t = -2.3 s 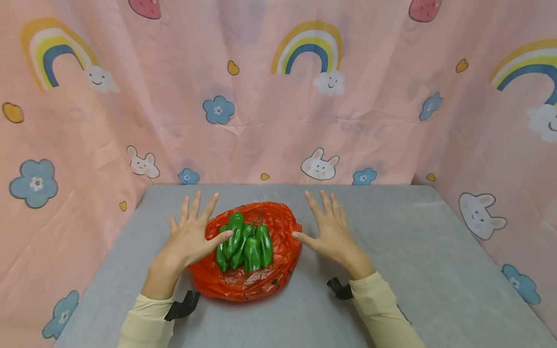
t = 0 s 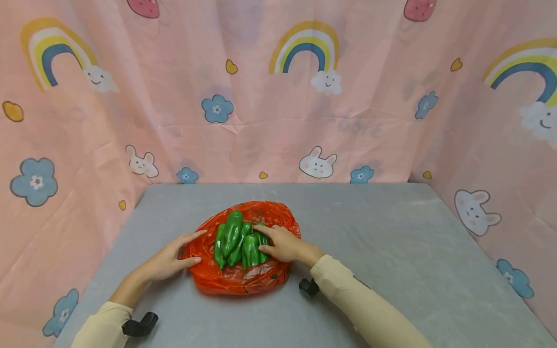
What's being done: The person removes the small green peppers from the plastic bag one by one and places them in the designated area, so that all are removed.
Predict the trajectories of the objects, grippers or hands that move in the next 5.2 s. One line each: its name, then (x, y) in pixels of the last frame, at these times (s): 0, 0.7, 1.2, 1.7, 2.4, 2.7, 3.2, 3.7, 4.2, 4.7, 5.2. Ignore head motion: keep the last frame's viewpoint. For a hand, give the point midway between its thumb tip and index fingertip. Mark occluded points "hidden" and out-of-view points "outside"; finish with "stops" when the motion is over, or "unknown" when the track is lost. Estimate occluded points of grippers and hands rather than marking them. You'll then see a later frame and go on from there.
small green pepper: (262, 242) (265, 234) (272, 228) (291, 227) (319, 223) (331, 223) (349, 222) (362, 222) (372, 225) (381, 226) (382, 226)
right hand: (264, 236) (267, 229) (275, 223) (295, 221) (323, 218) (335, 216) (352, 214) (365, 214) (375, 216) (383, 217) (384, 217)

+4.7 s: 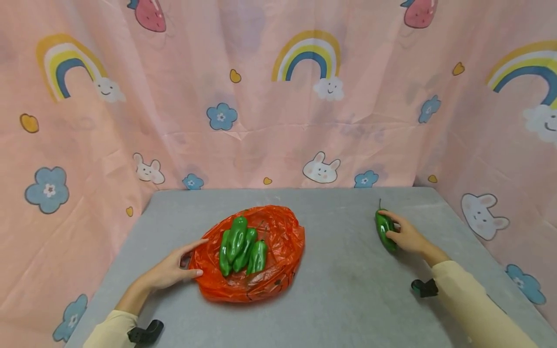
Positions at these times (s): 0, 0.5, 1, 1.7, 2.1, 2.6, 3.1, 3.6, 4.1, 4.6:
right hand: (388, 222) (389, 221) (391, 221) (397, 216) (393, 211) (373, 210) (355, 217) (337, 224) (317, 229) (295, 234)

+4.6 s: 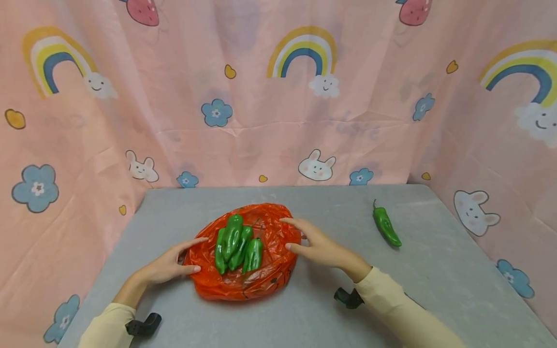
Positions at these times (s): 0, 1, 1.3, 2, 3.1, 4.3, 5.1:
small green pepper: (253, 255) (253, 255) (253, 255) (252, 257) (259, 242) (317, 226) (362, 220)
right hand: (291, 232) (266, 247) (265, 249) (264, 252) (265, 241) (321, 220) (366, 210)

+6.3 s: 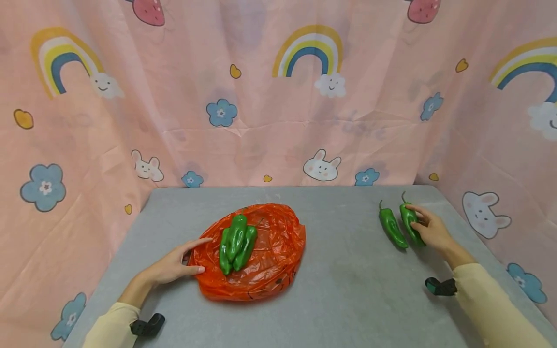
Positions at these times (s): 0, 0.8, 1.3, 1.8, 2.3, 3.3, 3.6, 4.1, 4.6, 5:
right hand: (415, 213) (413, 216) (416, 215) (419, 206) (400, 202) (352, 213) (341, 214) (316, 219) (292, 222) (268, 229)

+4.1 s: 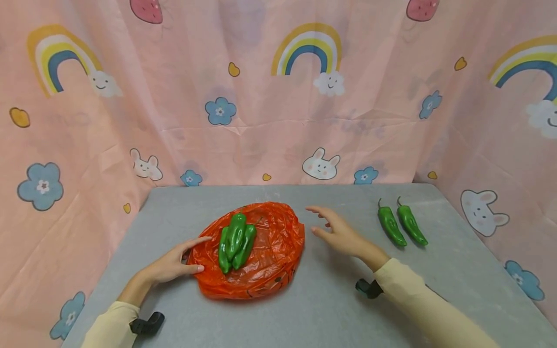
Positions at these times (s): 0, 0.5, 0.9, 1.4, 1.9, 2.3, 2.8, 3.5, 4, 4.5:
small green pepper: (237, 234) (237, 234) (237, 234) (237, 234) (237, 229) (237, 229) (244, 225) (259, 230) (286, 218) (310, 212)
right hand: (316, 218) (291, 221) (267, 228) (243, 232) (233, 232) (243, 236) (246, 233) (261, 230) (290, 217) (314, 209)

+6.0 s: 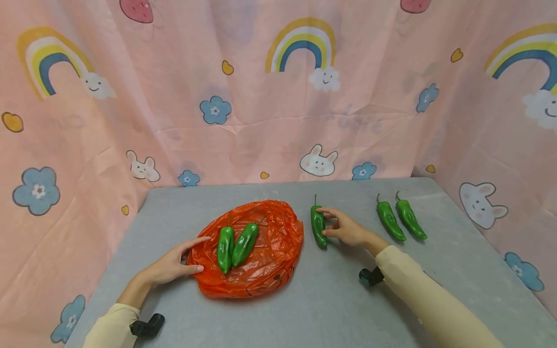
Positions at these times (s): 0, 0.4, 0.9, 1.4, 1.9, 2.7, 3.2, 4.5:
right hand: (326, 221) (326, 220) (328, 211) (317, 207) (296, 215) (270, 231) (259, 243) (248, 242)

